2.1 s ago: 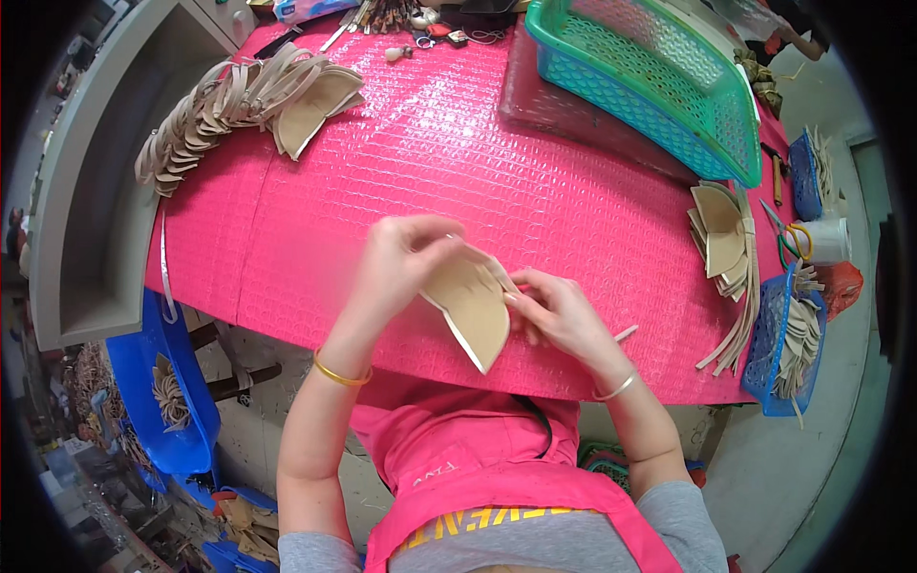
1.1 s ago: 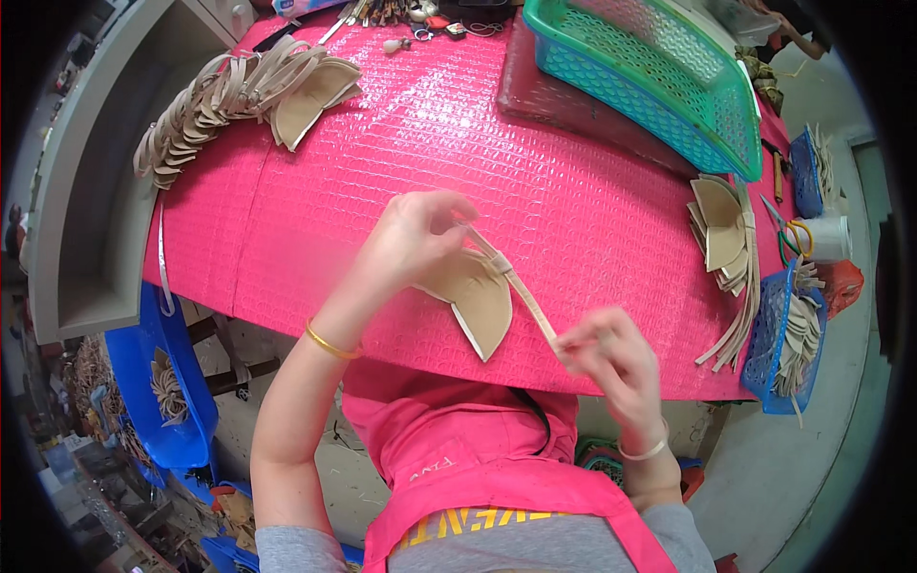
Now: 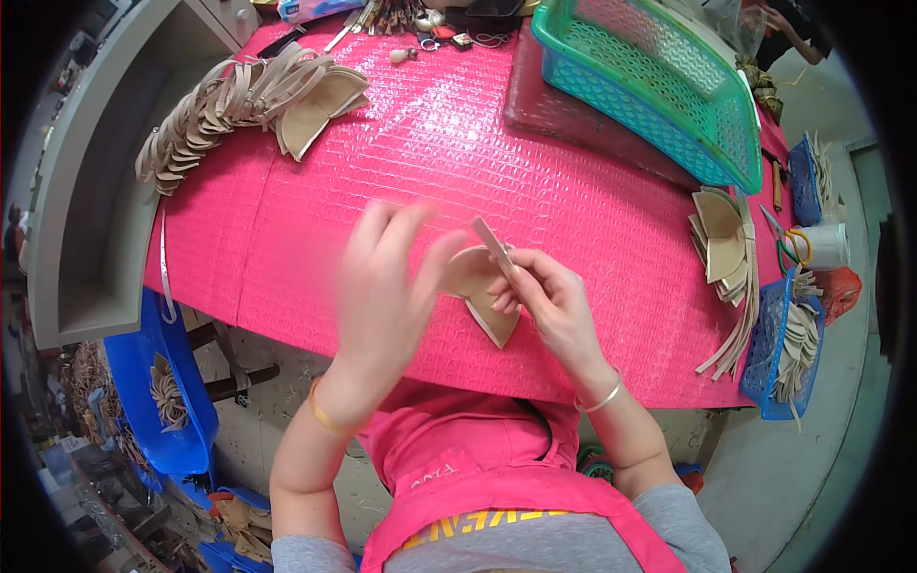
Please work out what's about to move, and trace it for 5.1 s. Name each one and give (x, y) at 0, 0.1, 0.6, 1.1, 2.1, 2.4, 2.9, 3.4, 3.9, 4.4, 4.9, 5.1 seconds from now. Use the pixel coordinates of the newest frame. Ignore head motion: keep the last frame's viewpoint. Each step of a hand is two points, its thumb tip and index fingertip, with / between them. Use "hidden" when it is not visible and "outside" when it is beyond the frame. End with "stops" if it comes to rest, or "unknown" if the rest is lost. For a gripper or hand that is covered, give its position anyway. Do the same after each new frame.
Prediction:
beige shoe heel piece with buckle strap: (480, 284) (501, 300) (504, 256) (494, 259) (489, 276) (487, 272) (469, 266) (465, 282) (470, 269) (449, 271) (452, 289) (451, 287)
left hand: (462, 241)/(451, 223) (494, 281)/(486, 296) (514, 261)/(547, 262) (516, 266)/(533, 255) (524, 298)/(541, 299) (511, 295)/(533, 308) (501, 287)/(518, 269) (512, 304)/(520, 286) (499, 290)/(517, 275) (495, 295)/(502, 281) (493, 308)/(505, 302) (498, 305)/(505, 285)
right hand: (515, 273)/(494, 266) (520, 282)/(504, 265) (544, 307)/(541, 284) (531, 331)/(523, 316) (545, 269)/(543, 274) (537, 265)/(537, 267) (520, 346)/(520, 334) (519, 276)/(523, 279) (529, 337)/(528, 321) (507, 356)/(505, 344) (514, 277)/(519, 276) (513, 278)/(518, 277)

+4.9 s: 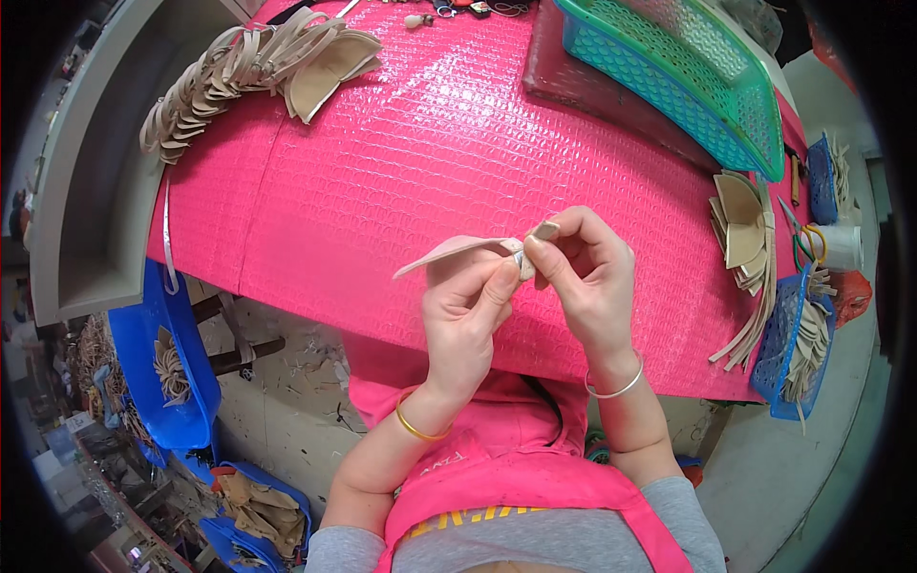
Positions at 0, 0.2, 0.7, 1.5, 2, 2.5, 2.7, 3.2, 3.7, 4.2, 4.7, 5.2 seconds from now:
beige shoe heel piece with buckle strap: (466, 254) (464, 251) (468, 244) (460, 234) (467, 232) (453, 240) (450, 246) (404, 130) (332, 89) stops
beige shoe heel piece with buckle strap: (744, 219) (744, 219) (744, 219) (744, 219) (744, 219) (744, 219) (744, 219) (744, 219) (752, 222) (625, 243) (494, 275) (474, 240)
beige shoe heel piece with buckle strap: hidden hidden hidden hidden hidden hidden hidden hidden hidden (625, 285) (614, 204) (614, 204)
left hand: (507, 275)/(521, 270) (513, 272)/(521, 252) (511, 260)/(523, 260) (505, 272)/(510, 238) (519, 271)/(528, 252) (513, 258)/(512, 239) (507, 260)/(506, 247) (357, 118)/(350, 117) (261, 121)/(235, 124) (595, 203)/(601, 191) (448, 198)/(452, 192) (442, 191)/(460, 177)
right hand: (531, 243)/(536, 242) (531, 244)/(535, 243) (519, 277)/(523, 256) (535, 260)/(526, 252) (550, 262)/(552, 271) (529, 237)/(531, 249) (502, 237)/(497, 235) (522, 161)/(510, 141) (755, 235)/(763, 228) (635, 232)/(638, 207) (627, 340)/(616, 308) (536, 273)/(519, 267)

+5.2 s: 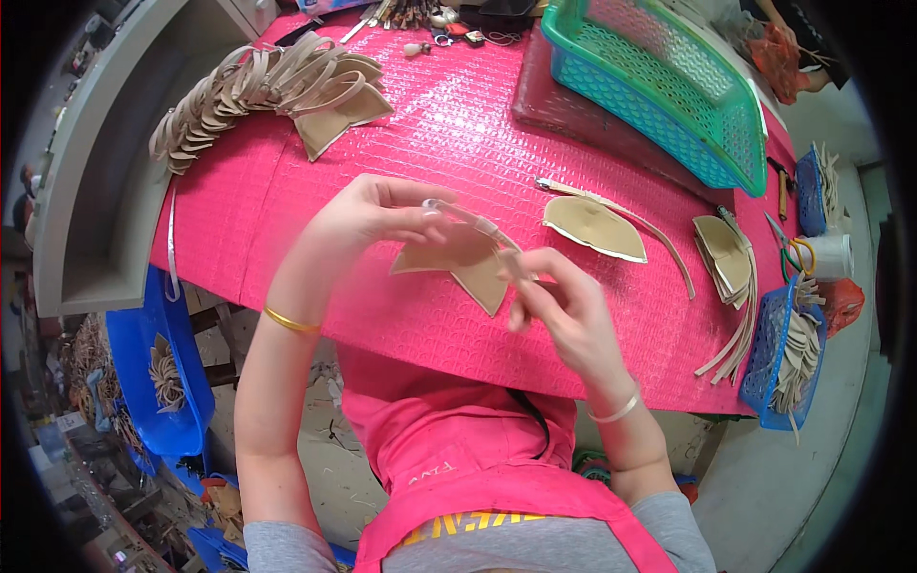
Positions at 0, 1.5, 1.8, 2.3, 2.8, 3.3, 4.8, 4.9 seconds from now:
beige shoe heel piece with buckle strap: (461, 258) (432, 240) (425, 240) (415, 241) (415, 249) (399, 227) (382, 242) (382, 242)
left hand: (434, 214)/(451, 201) (492, 258)/(512, 258) (466, 247)/(498, 244) (457, 242)/(487, 241) (461, 288)/(486, 277) (438, 276)/(443, 240) (446, 259)/(446, 247) (445, 263)/(446, 253)
right hand: (519, 290)/(504, 284) (484, 245)/(474, 223) (503, 302)/(478, 289) (487, 317)/(468, 306) (489, 243)/(479, 232) (479, 264)/(461, 260) (449, 242)/(438, 233) (447, 239)/(435, 242)

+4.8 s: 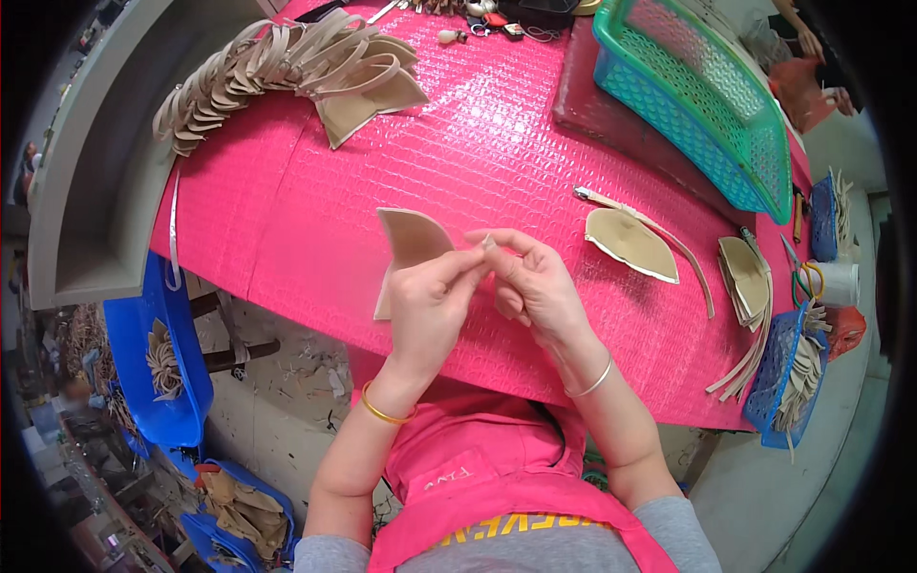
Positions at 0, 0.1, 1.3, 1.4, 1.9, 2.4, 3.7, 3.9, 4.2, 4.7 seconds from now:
beige shoe heel piece with buckle strap: (415, 246) (417, 246) (378, 110) stops
beige shoe heel piece with buckle strap: (630, 241) (630, 241) (605, 261) (587, 283) (466, 255) (487, 261) (504, 224) (508, 225) (497, 234) (492, 238)
left hand: (479, 266)/(480, 253) (479, 270)/(481, 260) (561, 194)/(554, 153) (583, 244)/(581, 231) (449, 193)/(445, 193) (488, 184)/(494, 174) (543, 219)/(558, 218) (538, 227)/(560, 222) (544, 234)/(560, 235) (538, 242)/(553, 237)
right hand: (487, 249)/(471, 237) (485, 246)/(471, 248) (619, 232)/(622, 220) (609, 249)/(608, 241) (633, 354)/(617, 337) (542, 244)/(529, 238) (570, 205)/(575, 177) (562, 250)/(556, 229) (572, 312)/(560, 291) (563, 329)/(554, 310)

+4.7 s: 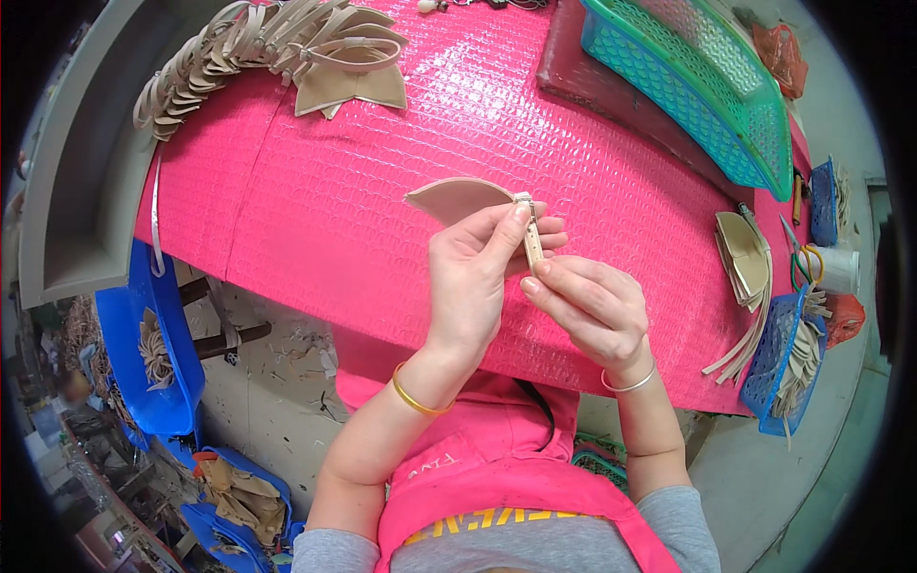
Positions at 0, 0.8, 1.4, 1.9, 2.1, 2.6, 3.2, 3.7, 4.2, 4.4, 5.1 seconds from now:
beige shoe heel piece with buckle strap: (467, 202) (463, 209) (488, 211) (477, 200) (475, 205) (466, 195) (470, 204) (488, 213) (479, 210) (477, 212) (492, 235)
left hand: (519, 208)/(536, 203) (516, 213)/(534, 212) (532, 261)/(547, 232) (524, 240)/(541, 246) (523, 233)/(536, 230) (502, 220)/(520, 217) (499, 238)/(522, 228) (517, 257)/(528, 242) (517, 256)/(531, 247) (518, 263)/(534, 249) (531, 290)/(550, 273)
right hand: (549, 302)/(538, 282) (545, 313)/(530, 294) (575, 226)/(563, 218) (540, 314)/(537, 297) (533, 317)/(534, 304) (533, 311)/(525, 297) (544, 290)/(539, 276) (554, 284)/(550, 264) (532, 327)/(527, 313) (523, 331)/(521, 319) (548, 269)/(561, 269)

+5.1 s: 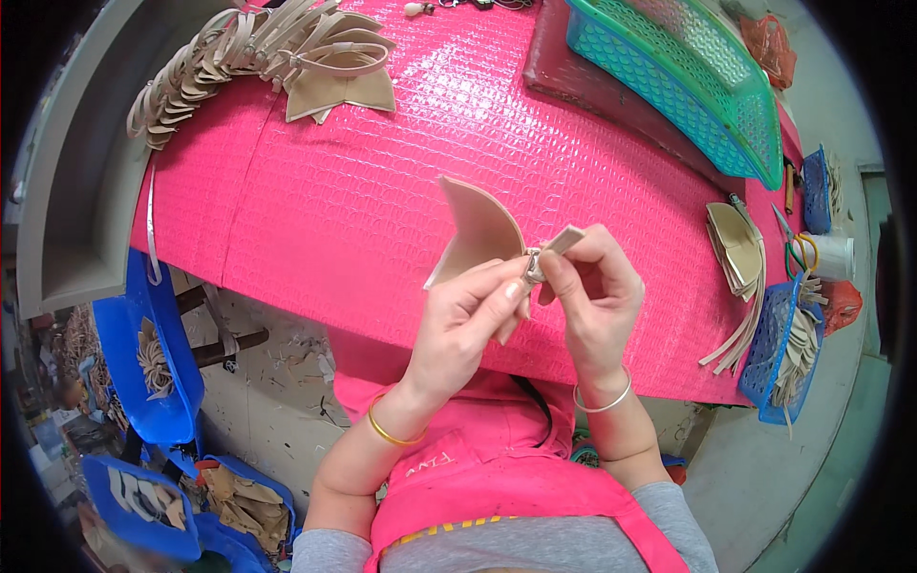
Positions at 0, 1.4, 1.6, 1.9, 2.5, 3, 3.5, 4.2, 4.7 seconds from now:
beige shoe heel piece with buckle strap: (481, 232) (481, 231) (491, 217) (494, 227) (454, 222) (432, 224) (364, 60) (378, 69) (378, 69)
beige shoe heel piece with buckle strap: (735, 242) (735, 242) (735, 242) (735, 242) (735, 242) (735, 242) (735, 242) (589, 226) (442, 267)
bunch of beige heel pieces with straps: hidden hidden hidden hidden hidden hidden hidden (629, 252) (612, 223)
left hand: (522, 285)/(540, 268) (525, 280)/(535, 254) (528, 266)/(531, 237) (530, 265)/(544, 251) (503, 262)/(505, 249) (420, 166)/(423, 138) (354, 65)/(309, 48) (567, 174)/(568, 155) (428, 177)/(428, 166)
right hand: (538, 264)/(551, 263) (553, 282)/(550, 272) (564, 279)/(559, 273) (567, 275)/(572, 285) (531, 239)/(525, 216) (477, 203)/(457, 176) (698, 219)/(703, 204) (641, 209)/(645, 193) (593, 327)/(573, 297)

